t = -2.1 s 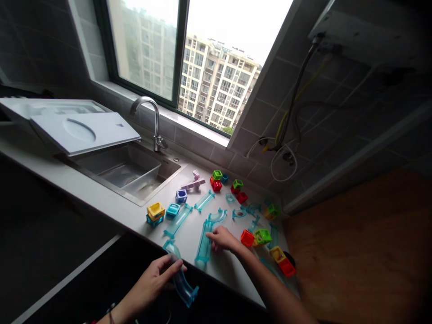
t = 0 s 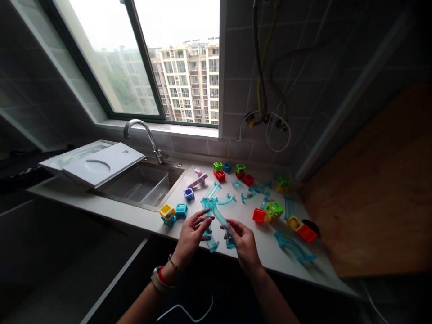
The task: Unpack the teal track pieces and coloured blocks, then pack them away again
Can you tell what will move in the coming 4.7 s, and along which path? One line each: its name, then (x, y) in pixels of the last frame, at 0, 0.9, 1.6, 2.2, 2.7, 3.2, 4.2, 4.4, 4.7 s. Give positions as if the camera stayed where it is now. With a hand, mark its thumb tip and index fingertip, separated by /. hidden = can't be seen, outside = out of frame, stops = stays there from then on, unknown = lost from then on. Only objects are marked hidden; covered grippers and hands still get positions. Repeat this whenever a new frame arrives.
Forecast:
teal arched slide track: (207, 229) (220, 249) (225, 260) (225, 262) (224, 256) (227, 262) (236, 237) (239, 232) (235, 222)
teal arched slide track: (222, 221) (244, 253) (242, 266) (241, 268) (249, 263) (241, 266) (238, 239) (240, 233) (236, 224)
left hand: (212, 219)/(210, 210) (230, 231)/(234, 234) (241, 242)/(244, 247) (240, 244)/(241, 253) (237, 242)/(238, 253) (242, 246)/(242, 258) (248, 232)/(241, 229) (251, 227)/(244, 224) (246, 220)/(243, 215)
right hand: (228, 225)/(225, 220) (249, 243)/(243, 243) (251, 254)/(239, 251) (252, 257)/(241, 253) (264, 253)/(251, 251) (256, 255)/(243, 253) (301, 258)/(296, 249) (301, 252)/(304, 239) (296, 248)/(299, 236)

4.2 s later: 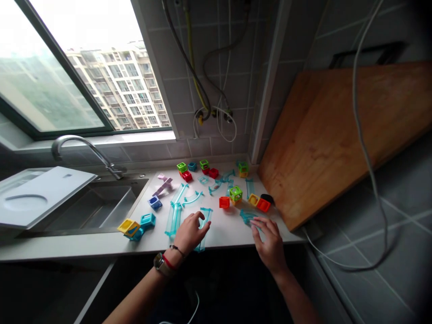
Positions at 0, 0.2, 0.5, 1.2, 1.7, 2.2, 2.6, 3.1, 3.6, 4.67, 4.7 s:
teal arched slide track: (202, 230) (207, 224) (202, 217) stops
teal arched slide track: (203, 231) (208, 225) (203, 218) stops
long straight teal track: (173, 220) (173, 220) (173, 220) (173, 220) (173, 220) (173, 218) (184, 219) (227, 219) (216, 209) (209, 203) (209, 203)
wide curved teal track: (250, 219) (254, 218) (249, 216) (211, 215) (208, 213) (211, 212) (211, 212) (211, 212) (208, 210) (201, 209) (201, 209)
orange block: (224, 202) (224, 202) (224, 202) (224, 202) (224, 202) (224, 202) (224, 202) (224, 202) (224, 202) (214, 192) (214, 192)
left hand: (210, 222)/(206, 221) (216, 217)/(210, 216) (210, 212)/(209, 208) (203, 226)/(202, 213) (191, 223)/(191, 210) (177, 220)/(171, 220) (189, 233)/(183, 230) (219, 230)/(219, 216) (211, 223)/(212, 212) (220, 195)/(220, 188) (220, 194)/(220, 189)
right hand: (254, 228)/(249, 222) (257, 223)/(258, 212) (256, 221)/(257, 211) (214, 222)/(221, 214) (217, 213)/(220, 211) (218, 220)/(218, 225) (211, 225)/(209, 230) (229, 212)/(233, 220) (218, 205)/(220, 208) (257, 207)/(258, 195) (257, 207)/(259, 196)

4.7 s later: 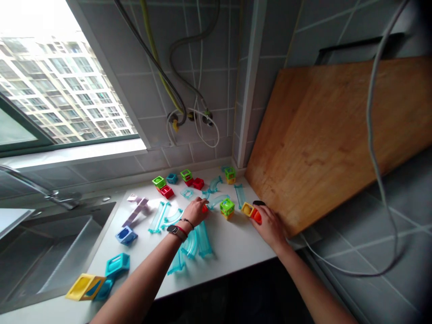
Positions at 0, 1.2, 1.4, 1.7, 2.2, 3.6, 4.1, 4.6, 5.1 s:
orange block: (203, 206) (194, 190) (189, 187) (186, 196) (187, 210) (190, 219) (191, 231) (183, 244) (139, 263)
orange block: (257, 216) (217, 203) (210, 198) (207, 194) (203, 207) (204, 216) (209, 226) (204, 238) (150, 264)
yellow block: (248, 210) (214, 187) (209, 183) (207, 181) (201, 191) (202, 194) (208, 201) (199, 210) (238, 229)
left hand: (210, 210)/(209, 203) (192, 186)/(194, 186) (185, 183)/(188, 184) (180, 192)/(184, 186) (179, 204)/(184, 197) (196, 215)/(198, 213) (205, 237)/(190, 223) (198, 250)/(182, 233) (146, 269)/(146, 247)
right hand: (252, 218)/(253, 206) (220, 194)/(216, 195) (213, 188)/(210, 189) (208, 186)/(211, 185) (204, 196)/(205, 193) (207, 210)/(207, 203) (214, 222)/(213, 211) (203, 237)/(203, 221) (242, 236)/(249, 236)

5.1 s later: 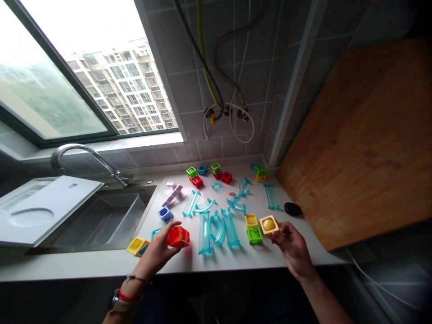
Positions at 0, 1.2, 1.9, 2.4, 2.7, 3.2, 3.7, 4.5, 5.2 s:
yellow block: (269, 225) (224, 238) (174, 220) (162, 218) (162, 218) (196, 197) (239, 236) (219, 263) (220, 259)
yellow block: (138, 246) (133, 247) (147, 233) (149, 225) (147, 225) (177, 197) (223, 233) (207, 250) (211, 240)
teal block: (144, 251) (140, 252) (156, 241) (158, 238) (159, 236) (155, 233) (163, 231) stops
green block: (261, 170) (261, 170) (261, 170) (261, 170) (261, 170) (261, 170) (261, 170) (261, 170) (274, 167)
left hand: (182, 243)/(182, 225) (141, 253)/(132, 243) (152, 243)/(149, 226) (153, 235)/(153, 218) (164, 237)/(153, 214) (161, 234)/(154, 223) (148, 247)/(137, 237) (213, 258)/(212, 253) (211, 245)/(204, 228)
right hand: (273, 233)/(281, 234) (229, 248)/(226, 224) (175, 232)/(179, 211) (158, 234)/(165, 210) (153, 235)/(158, 212) (186, 204)/(196, 189) (230, 242)/(238, 224) (264, 173)/(272, 168) (273, 170)/(271, 172)

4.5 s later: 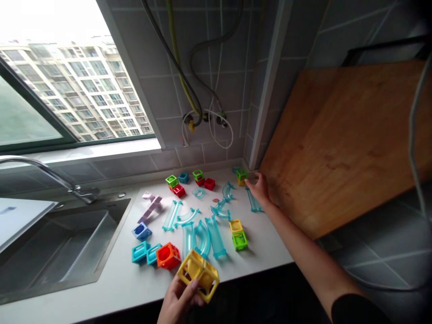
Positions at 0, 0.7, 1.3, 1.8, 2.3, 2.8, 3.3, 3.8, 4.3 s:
yellow block: (206, 281) (207, 275) (189, 267) (187, 278) (199, 277) (187, 269) (199, 274) (226, 234) (227, 233)
yellow block: (192, 268) (196, 257) (196, 248) (185, 251) (195, 251) (174, 252) (185, 258) (215, 223) (218, 222)
green block: (240, 240) (240, 240) (240, 240) (240, 240) (240, 240) (240, 240) (239, 241) (251, 240) (266, 241)
yellow block: (236, 227) (236, 227) (236, 227) (236, 227) (236, 227) (236, 227) (235, 227) (240, 231) (250, 232)
green block: (242, 175) (254, 171) (228, 239) (222, 237) (233, 239) (269, 225) (259, 220) stops
yellow block: (241, 182) (245, 175) (210, 245) (206, 243) (217, 243) (194, 235) (203, 239) (225, 212) (227, 210)
left hand: (199, 276)/(198, 270) (196, 262)/(189, 242) (188, 244)/(201, 257) (194, 249)/(198, 242) (208, 251)/(200, 233) (182, 245)/(182, 232) (199, 254)/(197, 238) (222, 222)/(222, 213) (228, 219)/(226, 210)
right hand: (246, 178)/(253, 173) (254, 175)/(252, 176) (230, 245)/(220, 230) (228, 245)/(209, 224) (221, 245)/(216, 233) (263, 225)/(260, 217) (232, 245)/(238, 224) (246, 240)/(244, 227) (266, 246)/(258, 227)

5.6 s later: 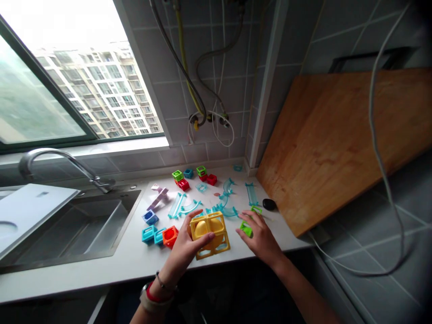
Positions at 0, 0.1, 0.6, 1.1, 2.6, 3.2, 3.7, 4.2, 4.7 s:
yellow block: (204, 248) (208, 248) (217, 249) (209, 250) hidden (215, 166) stops
yellow block: (200, 228) (205, 228) (215, 236) (207, 237) hidden (214, 163) stops
yellow block: (220, 243) (225, 244) (234, 245) (225, 246) hidden (221, 165) stops
yellow block: (216, 223) (222, 225) (234, 231) (223, 232) hidden (220, 161) stops
green block: (178, 175) (178, 175) (178, 175) (178, 175) (178, 175) (179, 176) (183, 191) (206, 173) (255, 203)
pair of red blocks: (182, 184) (182, 184) (182, 184) (182, 184) (182, 184) (182, 185) (181, 198) (182, 182) (184, 180)
left hand: (215, 233)/(203, 210) (221, 237)/(210, 212) (230, 254)/(218, 220) (219, 252)/(205, 219) unknown
right hand: (238, 231)/(236, 216) (238, 227)/(235, 212) (239, 235)/(234, 221) (220, 243)/(217, 225) (192, 168)/(191, 165) (178, 179)/(180, 171) (187, 199)/(184, 186) (205, 185)/(208, 171) (253, 214)/(255, 198)

